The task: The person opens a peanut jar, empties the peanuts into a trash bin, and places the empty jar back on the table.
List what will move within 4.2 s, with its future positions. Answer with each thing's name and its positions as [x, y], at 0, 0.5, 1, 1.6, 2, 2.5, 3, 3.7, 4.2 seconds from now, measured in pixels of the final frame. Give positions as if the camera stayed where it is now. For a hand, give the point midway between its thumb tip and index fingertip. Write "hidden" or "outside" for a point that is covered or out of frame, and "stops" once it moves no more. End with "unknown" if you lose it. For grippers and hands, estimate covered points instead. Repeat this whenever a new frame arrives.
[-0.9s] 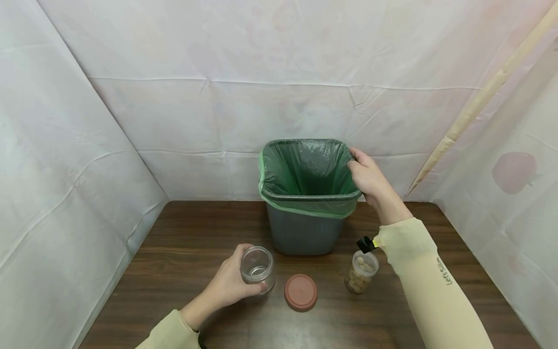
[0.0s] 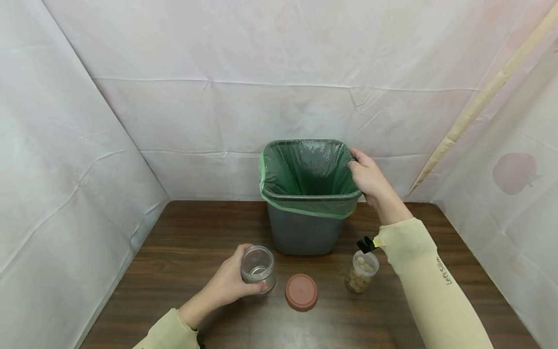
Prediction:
small clear peanut jar: [361, 274] [361, 274] [361, 274] [361, 274] [357, 275] [352, 267] [322, 252] [309, 252] [309, 252]
small clear plastic lid: [366, 263] [366, 263] [366, 263] [366, 263] [362, 262] [363, 255] [345, 247] [329, 249] [331, 250]
left hand: [259, 269] [260, 269] [260, 269] [258, 268] [256, 266] [256, 255] [286, 251] [308, 250] [311, 255]
right hand: [350, 152] [353, 151] [368, 158] [358, 228] [349, 256] [351, 253] [328, 247] [310, 250] [311, 249]

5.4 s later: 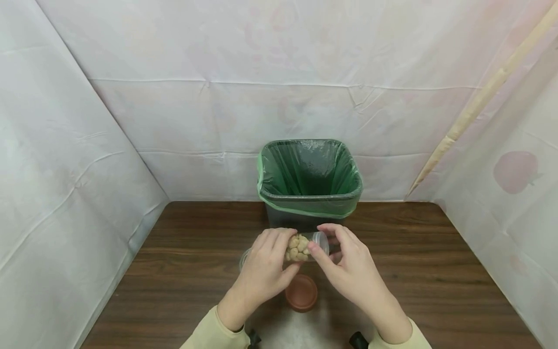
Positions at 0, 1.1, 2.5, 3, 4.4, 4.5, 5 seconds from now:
right hand: [313, 239] [314, 240] [316, 238] [315, 238] [307, 249] stops

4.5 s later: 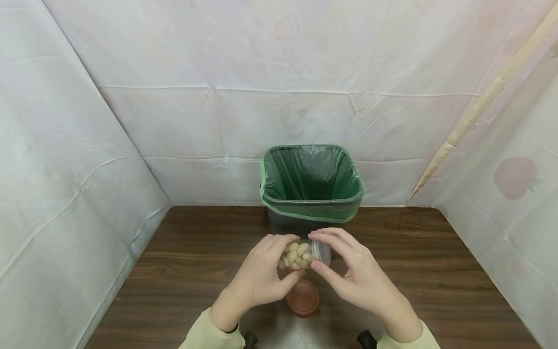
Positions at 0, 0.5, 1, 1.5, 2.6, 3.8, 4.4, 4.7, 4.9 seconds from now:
right hand: [309, 254] [308, 255] [319, 240] [316, 243] [312, 247] [310, 255] [319, 241] stops

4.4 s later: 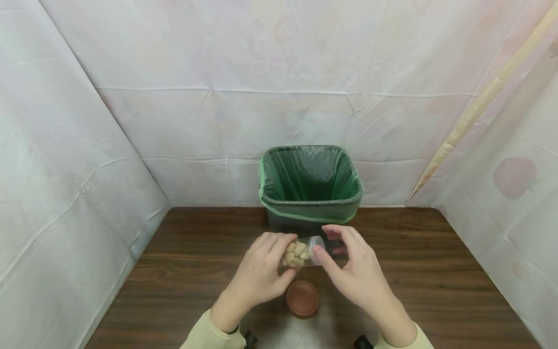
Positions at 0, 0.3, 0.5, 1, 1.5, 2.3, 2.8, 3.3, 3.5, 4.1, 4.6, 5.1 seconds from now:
small clear peanut jar: [297, 252] [297, 251] [297, 251] [298, 252] [298, 252] [297, 254] [296, 255] [297, 253] [298, 253] [298, 252] [288, 254] [284, 254]
small clear plastic lid: [317, 249] [315, 249] [316, 249] [316, 249] [317, 249] [317, 252] [317, 254] [325, 251] [328, 251] [338, 253] [350, 272] [349, 287]
left hand: [295, 253] [294, 252] [293, 251] [293, 252] [293, 252] [293, 255] [295, 258] [293, 257] [293, 256] [292, 257] [286, 259] [282, 260]
right hand: [318, 242] [320, 239] [318, 240] [314, 245] [312, 246] [312, 251] [312, 258] [319, 255] [322, 253] [332, 254] [343, 275] [342, 294]

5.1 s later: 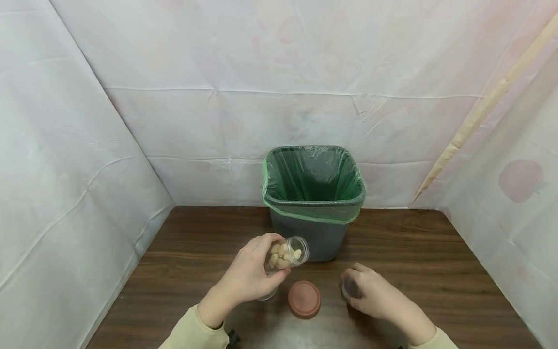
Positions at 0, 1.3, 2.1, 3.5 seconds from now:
small clear peanut jar: [286, 254] [283, 252] [266, 235] hidden
left hand: [284, 260] [281, 257] [263, 238] unknown
right hand: [344, 295] [342, 300] [375, 199] unknown

